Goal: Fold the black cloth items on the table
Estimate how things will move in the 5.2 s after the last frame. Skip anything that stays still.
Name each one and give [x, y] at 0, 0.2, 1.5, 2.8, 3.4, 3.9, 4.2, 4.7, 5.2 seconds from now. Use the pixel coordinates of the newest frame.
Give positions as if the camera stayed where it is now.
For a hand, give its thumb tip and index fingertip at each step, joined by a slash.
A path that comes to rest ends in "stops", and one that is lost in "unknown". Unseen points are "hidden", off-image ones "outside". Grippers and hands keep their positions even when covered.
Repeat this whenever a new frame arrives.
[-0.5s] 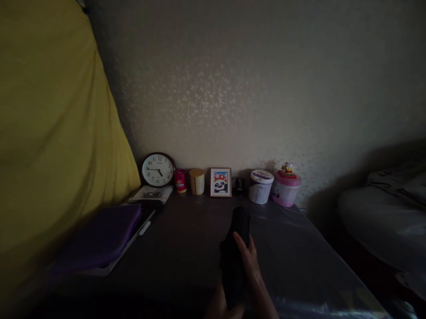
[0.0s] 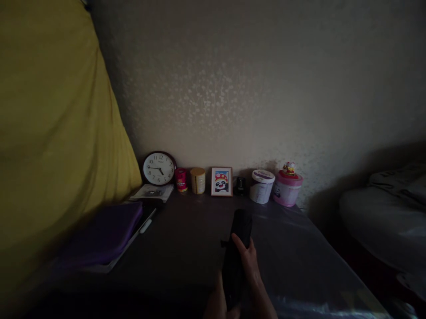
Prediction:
black folding umbrella: [236, 253] [237, 253] [228, 245] [224, 248] [222, 251] [219, 253] [221, 251] [221, 253] [224, 249]
left hand: [239, 304]/[223, 266] [241, 305]/[236, 279] [224, 274]/[216, 244] [217, 277]/[223, 252] [218, 276]/[217, 250] [210, 284]/[210, 255] [210, 287]/[213, 257] [212, 288]/[216, 258] [209, 286]/[215, 257]
right hand: [235, 235]/[239, 232] [237, 234]/[236, 233] [228, 238]/[237, 231] [224, 241]/[222, 245] [223, 238]/[219, 241] [226, 246]/[215, 244] [232, 239]/[222, 234] [221, 246]/[212, 238] [253, 246]/[248, 244]

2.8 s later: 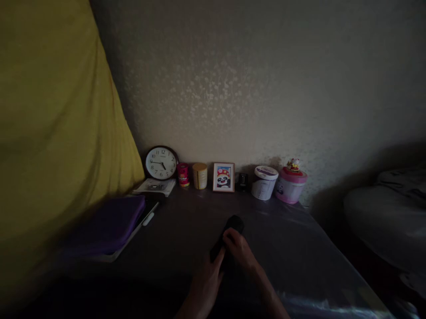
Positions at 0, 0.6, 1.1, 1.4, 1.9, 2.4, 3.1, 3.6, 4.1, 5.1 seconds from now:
black folding umbrella: [226, 243] [223, 245] [221, 248] [223, 246] [223, 248] [225, 244] [226, 244] [216, 244] [214, 240] [216, 230]
left hand: [218, 270]/[224, 247] [219, 270]/[219, 244] [211, 277]/[212, 250] [211, 280]/[214, 252] [213, 281]/[217, 253] [210, 279]/[217, 251] [204, 280]/[215, 251] [196, 262]/[193, 242] [187, 265]/[197, 234] [206, 254]/[204, 245]
right hand: [226, 236]/[224, 240] [224, 233]/[220, 236] [228, 241]/[216, 239] [233, 234]/[224, 229] [222, 241]/[213, 233] [254, 242]/[249, 240] [257, 247]/[252, 244] [256, 248]/[252, 244] [257, 249]/[251, 246] [259, 247]/[254, 242]

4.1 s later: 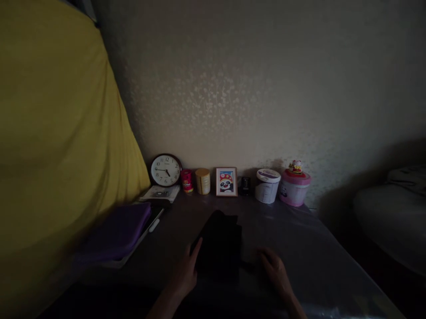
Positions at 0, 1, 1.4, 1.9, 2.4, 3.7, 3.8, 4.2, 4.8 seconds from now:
black folding umbrella: [217, 245] [218, 235] [226, 230] [226, 234] [234, 248] [238, 258] stops
left hand: [191, 271]/[200, 239] [208, 259]/[207, 250] [205, 266]/[200, 273] [214, 260]/[213, 276] [227, 280]/[227, 262] [226, 285]/[222, 274] [226, 286]/[222, 275] unknown

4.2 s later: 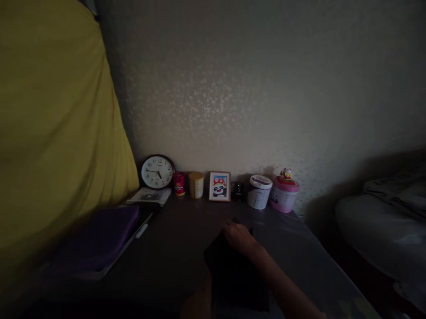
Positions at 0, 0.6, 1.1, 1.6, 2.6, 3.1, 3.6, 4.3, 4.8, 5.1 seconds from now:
black folding umbrella: [232, 268] [231, 264] [234, 265] [232, 269] [233, 263] [232, 259] [226, 258] [226, 259] [228, 255] [228, 255]
right hand: [225, 229]/[222, 230] [219, 238]/[216, 238] [218, 252]/[215, 253] [228, 231]/[225, 234] [250, 231]/[249, 227] [254, 248]/[252, 247] [223, 235]/[224, 228] [212, 240]/[211, 240] [214, 249]/[210, 253] [219, 239]/[214, 239]

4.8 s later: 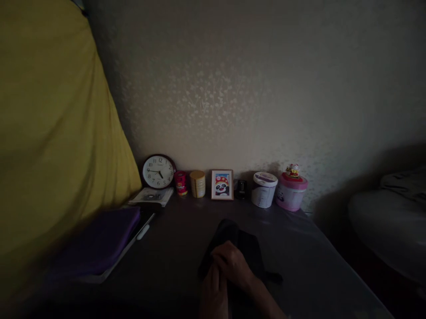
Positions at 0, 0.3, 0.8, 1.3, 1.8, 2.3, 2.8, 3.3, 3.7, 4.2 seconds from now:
left hand: [218, 288]/[223, 265] [214, 286]/[223, 266] [212, 287]/[219, 264] [217, 301]/[217, 264] [219, 299]/[217, 263] [218, 301]/[217, 265] [216, 294]/[219, 272] [217, 297]/[219, 260] [217, 301]/[213, 263] [219, 303]/[212, 267]
right hand: [216, 253]/[211, 257] [221, 241]/[216, 241] [224, 225]/[222, 225] [252, 232]/[250, 227] [261, 249]/[257, 250] [243, 237]/[243, 239] [220, 234]/[223, 228] [217, 238]/[218, 232] [217, 250]/[211, 249] [227, 226]/[222, 222]

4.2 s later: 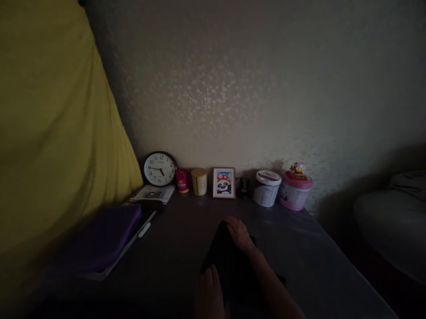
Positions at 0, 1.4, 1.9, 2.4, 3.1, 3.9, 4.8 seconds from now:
left hand: [220, 304]/[214, 267] [214, 295]/[215, 273] [215, 289]/[214, 285] [214, 295]/[206, 273] [214, 295]/[206, 269] [214, 295]/[209, 269] [216, 281]/[222, 262]

